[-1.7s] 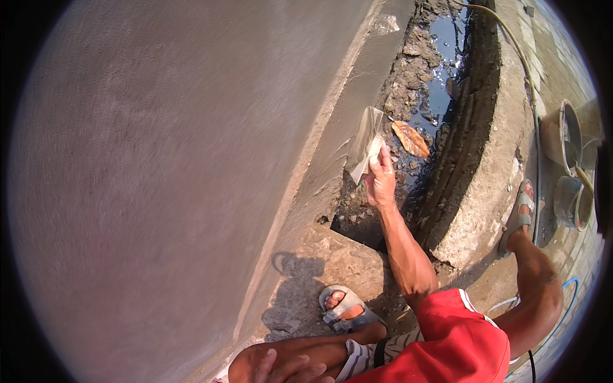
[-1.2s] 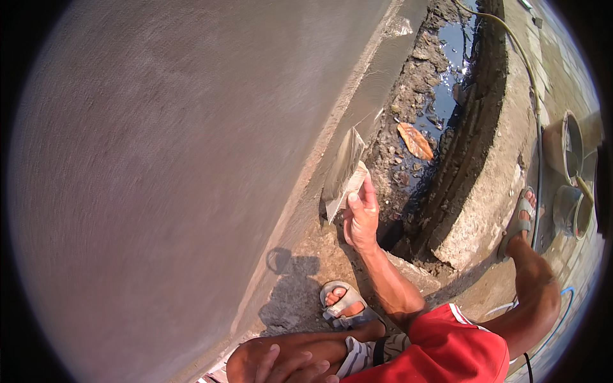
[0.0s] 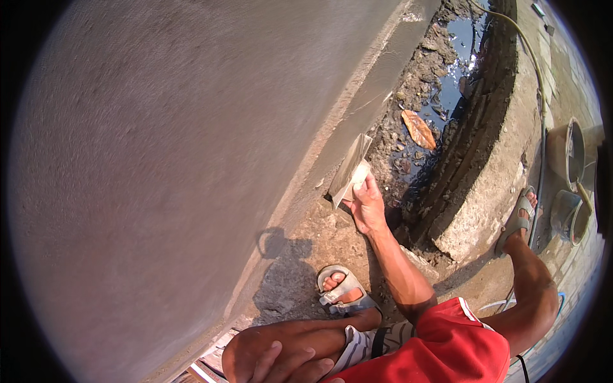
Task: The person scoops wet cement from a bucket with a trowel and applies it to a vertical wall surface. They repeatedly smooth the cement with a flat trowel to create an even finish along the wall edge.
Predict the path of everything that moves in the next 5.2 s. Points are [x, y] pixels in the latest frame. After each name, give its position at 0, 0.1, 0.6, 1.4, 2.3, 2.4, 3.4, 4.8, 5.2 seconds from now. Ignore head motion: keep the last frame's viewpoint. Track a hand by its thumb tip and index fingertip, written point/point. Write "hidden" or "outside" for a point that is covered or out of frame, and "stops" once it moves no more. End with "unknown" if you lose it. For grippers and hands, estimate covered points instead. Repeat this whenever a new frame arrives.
flat trowel with wooden handle: [352, 172] [350, 173] [329, 173] [368, 168] [337, 179] [337, 179] [364, 157] [381, 124] [354, 136]
right hand: [357, 184]/[359, 165] [354, 184]/[356, 165] [329, 193]/[343, 168] [370, 180]/[370, 169] [341, 195]/[347, 177] [340, 196]/[346, 177] [367, 166]/[369, 151] [387, 135]/[386, 123] [359, 155]/[371, 130]

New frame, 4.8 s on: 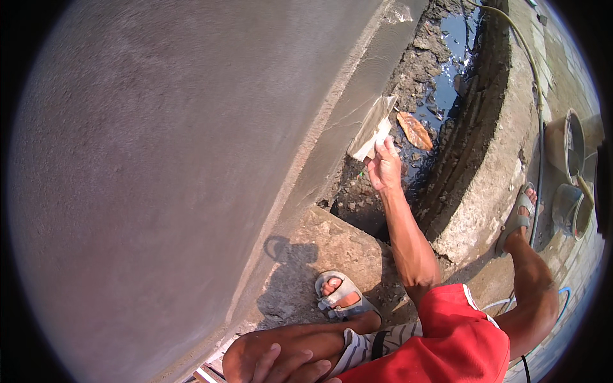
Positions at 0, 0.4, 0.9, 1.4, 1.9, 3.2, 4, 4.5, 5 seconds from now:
flat trowel with wooden handle: [373, 129] [342, 145] [380, 145] [393, 90] [353, 92] [348, 128] [402, 74] [368, 66] [400, 97]
left hand: outside/[332, 381] outside/[331, 380] outside/[340, 378] outside/[340, 364] outside/[338, 361] outside/[332, 364] [334, 381]/[336, 348] outside/[336, 344] outside/[335, 344]
right hand: [379, 140]/[378, 128] [348, 163]/[360, 137] [389, 165]/[380, 142] [399, 100]/[398, 90] [359, 115]/[376, 93] [354, 149]/[364, 122] [409, 87]/[409, 77] [375, 87]/[393, 68] [404, 106]/[406, 95]

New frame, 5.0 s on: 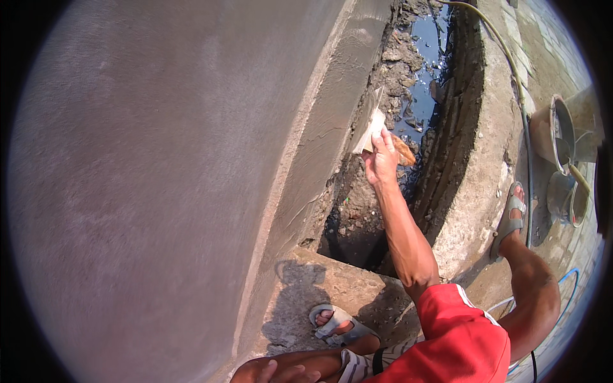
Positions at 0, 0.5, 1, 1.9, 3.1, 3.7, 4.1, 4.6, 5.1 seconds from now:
flat trowel with wooden handle: [370, 124] [328, 136] [376, 114] [335, 94] [339, 51] [362, 98] [322, 95] [380, 75] [361, 63]
left hand: outside/[312, 380] outside outside/[316, 371] outside/[327, 362] [380, 362]/[374, 339] [404, 369]/[399, 350] outside/[348, 370] [159, 263]/[202, 119] unknown
right hand: [374, 134]/[375, 121] [337, 154]/[349, 127] [391, 131]/[386, 113] [346, 111]/[358, 83] [348, 70]/[362, 50] [366, 106]/[371, 95] [340, 115]/[346, 88] [392, 87]/[387, 76] [370, 72]/[375, 62]

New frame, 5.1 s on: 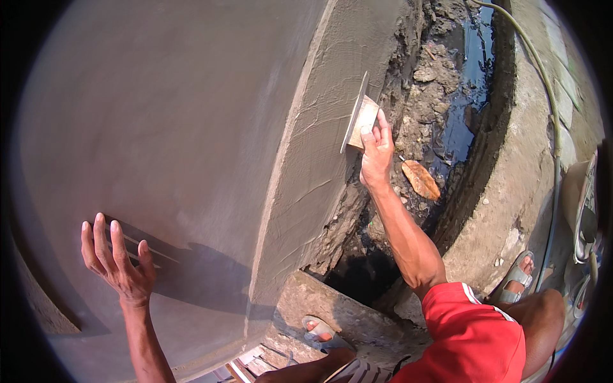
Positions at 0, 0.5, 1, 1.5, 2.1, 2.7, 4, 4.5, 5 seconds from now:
flat trowel with wooden handle: [359, 117] [309, 178] [385, 97] [286, 100] [368, 125] [330, 135] [406, 71] [383, 58] [310, 66]
right hand: [366, 130]/[378, 111] [333, 191]/[332, 154] [393, 108]/[397, 95] [311, 141]/[324, 95] [373, 137]/[385, 119] [354, 151]/[349, 119] [416, 84]/[413, 71] [388, 70]/[399, 55] [342, 97]/[359, 55]

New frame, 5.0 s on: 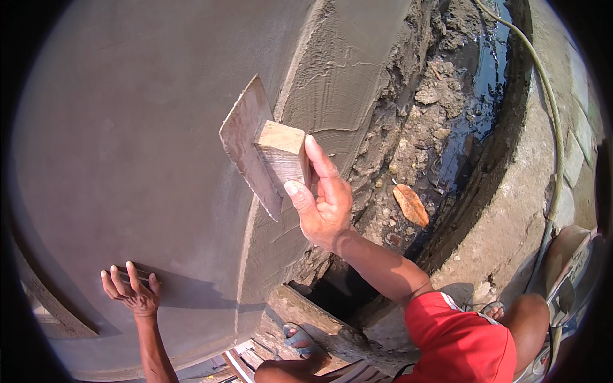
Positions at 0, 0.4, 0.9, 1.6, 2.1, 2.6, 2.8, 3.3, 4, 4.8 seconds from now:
flat trowel with wooden handle: [265, 149] [362, 132] [318, 61] [368, 49] [278, 53] [340, 71] [303, 157] [371, 42] [379, 34] [326, 181]
right hand: [299, 179]/[318, 132] [366, 145]/[381, 130] [327, 85]/[351, 54] [381, 67]/[383, 45] [300, 74]/[326, 27] [361, 87]/[361, 54] [335, 160]/[323, 129] [380, 58]/[383, 34] [391, 46]/[394, 17] [345, 186]/[337, 156]

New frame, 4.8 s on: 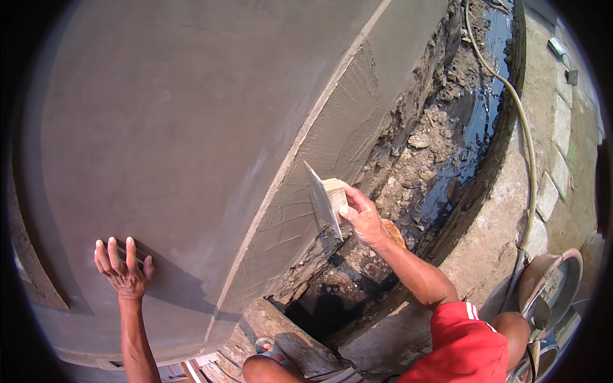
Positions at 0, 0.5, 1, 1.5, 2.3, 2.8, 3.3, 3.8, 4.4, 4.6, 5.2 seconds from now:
flat trowel with wooden handle: [328, 199] [392, 116] [369, 80] [313, 162] [328, 174] [274, 257] [252, 301] [339, 238] [289, 245] [255, 283] [304, 259]
left hand: [144, 254]/[127, 237] [143, 253]/[126, 236] [142, 253]/[126, 236] [142, 253]/[126, 235] [144, 251]/[130, 234] [141, 247]/[132, 239] [211, 341]/[211, 340] [256, 375]/[268, 372] outside stops
right hand: [344, 206]/[340, 180] [399, 126]/[402, 113] [378, 92]/[388, 73] [340, 173]/[339, 145] [338, 190]/[347, 167] [281, 271]/[286, 252] [257, 311]/[264, 293] [337, 251]/[343, 235] [287, 261]/[308, 246] [257, 295]/[273, 277] [300, 268]/[315, 253]

